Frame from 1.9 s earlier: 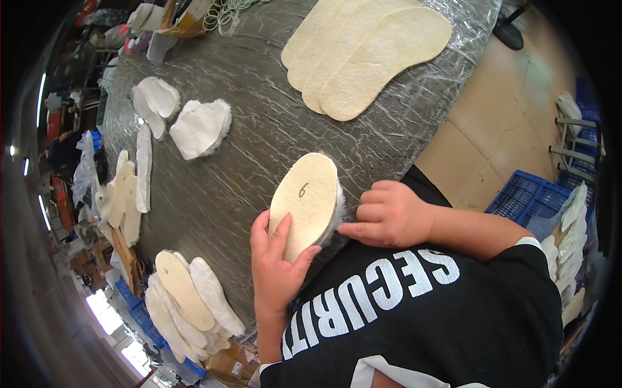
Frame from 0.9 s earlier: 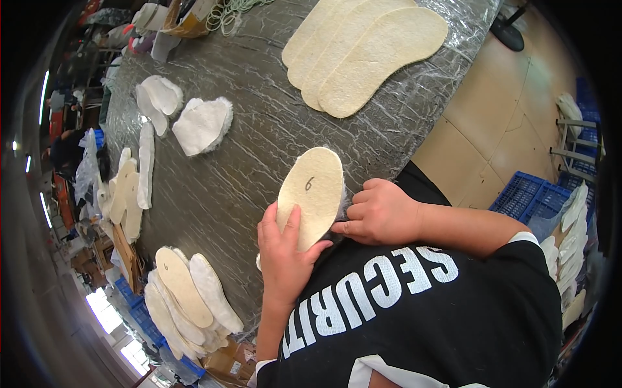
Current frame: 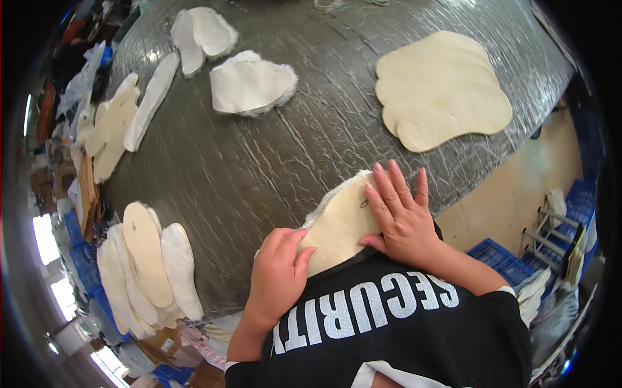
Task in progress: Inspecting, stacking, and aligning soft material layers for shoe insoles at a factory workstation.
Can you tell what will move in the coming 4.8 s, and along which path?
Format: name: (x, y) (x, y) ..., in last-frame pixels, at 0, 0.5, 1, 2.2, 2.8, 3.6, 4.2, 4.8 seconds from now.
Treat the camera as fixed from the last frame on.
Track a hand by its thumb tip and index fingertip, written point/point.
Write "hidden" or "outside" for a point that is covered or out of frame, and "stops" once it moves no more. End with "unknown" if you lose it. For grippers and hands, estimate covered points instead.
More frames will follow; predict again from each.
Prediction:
cream insole marked 6 with white fur lining: (338, 225) (344, 229) (343, 233) (342, 218) (348, 219) stops
left hand: (309, 253)/(300, 234) (323, 250)/(313, 240) (326, 243)/(315, 241) (274, 226)/(277, 221) (289, 228)/(293, 227) (292, 222)/(304, 221) (294, 223)/(303, 224) (297, 231)/(304, 233)
right hand: (362, 242)/(364, 188) (370, 206)/(357, 177) (365, 222)/(359, 197) (312, 236)/(307, 226) (315, 218)/(313, 205) (320, 211)/(318, 202) (322, 209)/(321, 200) (320, 221)/(319, 210)

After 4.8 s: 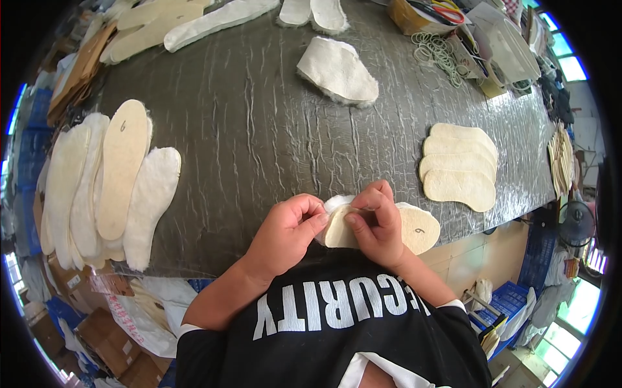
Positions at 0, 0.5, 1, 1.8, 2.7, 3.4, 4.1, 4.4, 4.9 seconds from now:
cream insole marked 6 with white fur lining: (379, 225) (377, 226) (358, 244) (353, 243) (351, 250) (353, 252) (365, 255) stops
left hand: (324, 216)/(328, 221) (316, 220)/(313, 220) (282, 230)/(282, 234) (275, 224)/(278, 227) (268, 239)/(267, 241) (318, 278)/(322, 252) (333, 283)/(326, 270) (328, 277)/(326, 270) (340, 262)/(335, 257)
right hand: (344, 217)/(355, 207) (344, 216)/(356, 186) (349, 249)/(349, 218) (357, 273)/(364, 262) (365, 259)/(366, 238) (363, 258)/(368, 246) (374, 259)/(375, 240) (373, 260)/(372, 244) (372, 260)/(371, 246)

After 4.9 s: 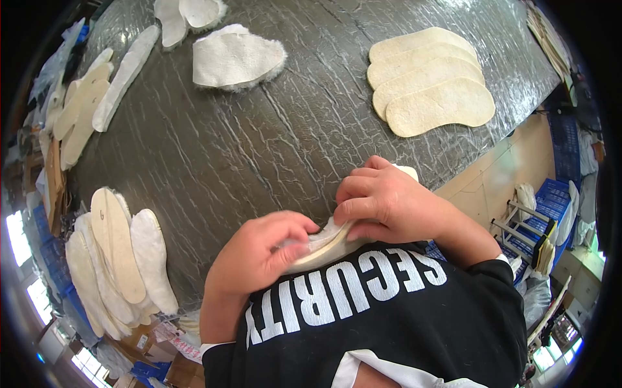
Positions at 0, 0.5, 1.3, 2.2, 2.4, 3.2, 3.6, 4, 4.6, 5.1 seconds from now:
left hand: (309, 256)/(306, 251) (297, 243)/(299, 240) (300, 255)/(308, 252) unknown
right hand: (354, 237)/(344, 224) (351, 254)/(346, 244) (351, 236)/(340, 222) (349, 238)/(340, 228) (346, 239)/(341, 230) (350, 237)/(352, 232) (350, 233)/(350, 228) (344, 229)/(339, 219) (318, 251)/(315, 242) (325, 257)/(322, 251)

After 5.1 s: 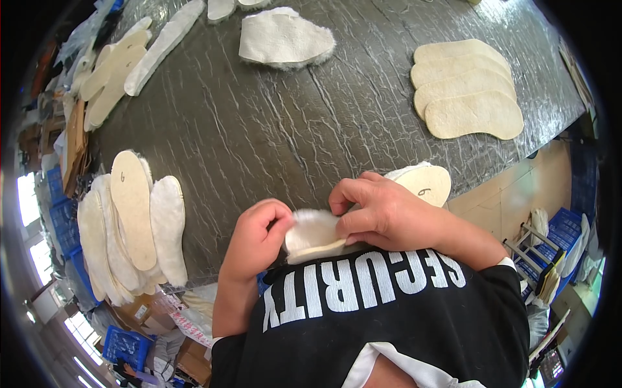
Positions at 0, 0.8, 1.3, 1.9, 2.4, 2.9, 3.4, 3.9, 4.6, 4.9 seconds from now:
cream insole marked 6 with white fur lining: (364, 221) (364, 222) (363, 222) (365, 225) (362, 223) (359, 226) (363, 229) (361, 199) (355, 224) (360, 218)
left hand: (292, 222)/(288, 223) (291, 237)/(288, 239) (295, 248)/(291, 247) (295, 255)/(287, 253) (315, 251)/(306, 239) (308, 239)/(298, 224) (347, 238)/(343, 222) (309, 178)/(301, 160) (303, 230)/(303, 227) (311, 232)/(310, 231)
right hand: (351, 244)/(351, 237) (353, 232)/(354, 222) (352, 228)/(352, 218) (351, 232)/(348, 223) (362, 219)/(356, 198) (358, 223)/(357, 208) (367, 225)/(370, 208) (351, 168)/(354, 187) (332, 204)/(339, 205) (330, 203)/(347, 210)

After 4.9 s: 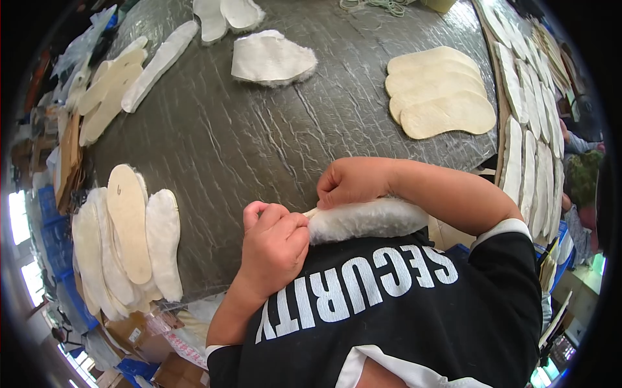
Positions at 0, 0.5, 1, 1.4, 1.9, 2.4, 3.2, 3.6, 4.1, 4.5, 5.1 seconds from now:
cream insole marked 6 with white fur lining: (348, 219) (341, 222) (340, 223) (336, 221) (332, 225) (327, 227) (319, 237) stops
left hand: (303, 235)/(302, 234) (302, 230)/(300, 226) (307, 229)/(298, 223) (307, 235)/(303, 230) (304, 230)/(297, 228) (305, 230)/(299, 225) (280, 241)/(270, 239) (289, 245)/(278, 244) (275, 256)/(267, 243) (276, 253)/(273, 248) (267, 237)/(260, 238)
right hand: (319, 208)/(335, 213) (318, 210)/(329, 210) (310, 211)/(318, 209) (310, 206)/(321, 209) (332, 211)/(323, 216) (333, 238)/(334, 224) (344, 241)/(348, 231) (335, 245)/(332, 234) (338, 245)/(341, 238) stops

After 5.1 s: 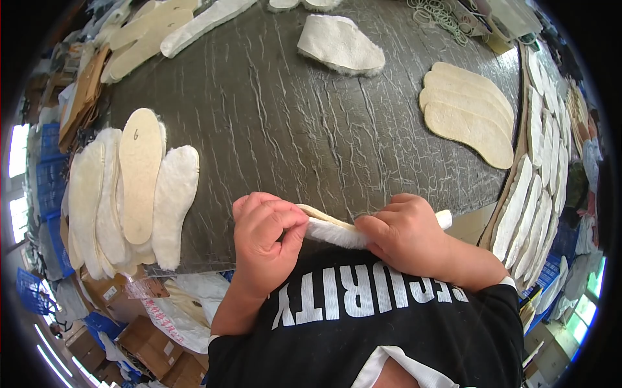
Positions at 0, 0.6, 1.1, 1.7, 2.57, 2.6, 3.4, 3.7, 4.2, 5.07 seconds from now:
cream insole marked 6 with white fur lining: (358, 231) (360, 236) (364, 235) (361, 236) (344, 183) (342, 182) (336, 205) (336, 213) (338, 214) (338, 224)
left hand: (301, 222)/(298, 221) (296, 234)/(286, 225) (308, 251)/(286, 246) (315, 253)/(300, 250) (284, 204)/(273, 184) (289, 203)/(270, 182) (282, 203)/(285, 210) (287, 206)/(288, 211) (295, 200)/(292, 205) (289, 220)/(291, 220)
right hand: (367, 242)/(377, 237) (373, 247)/(370, 234) (368, 245)/(361, 231) (378, 242)/(366, 223) (330, 208)/(322, 194) (330, 207)/(320, 192) (318, 234)/(315, 225) (318, 222)/(310, 210) (322, 235)/(317, 229) (323, 227)/(318, 203)

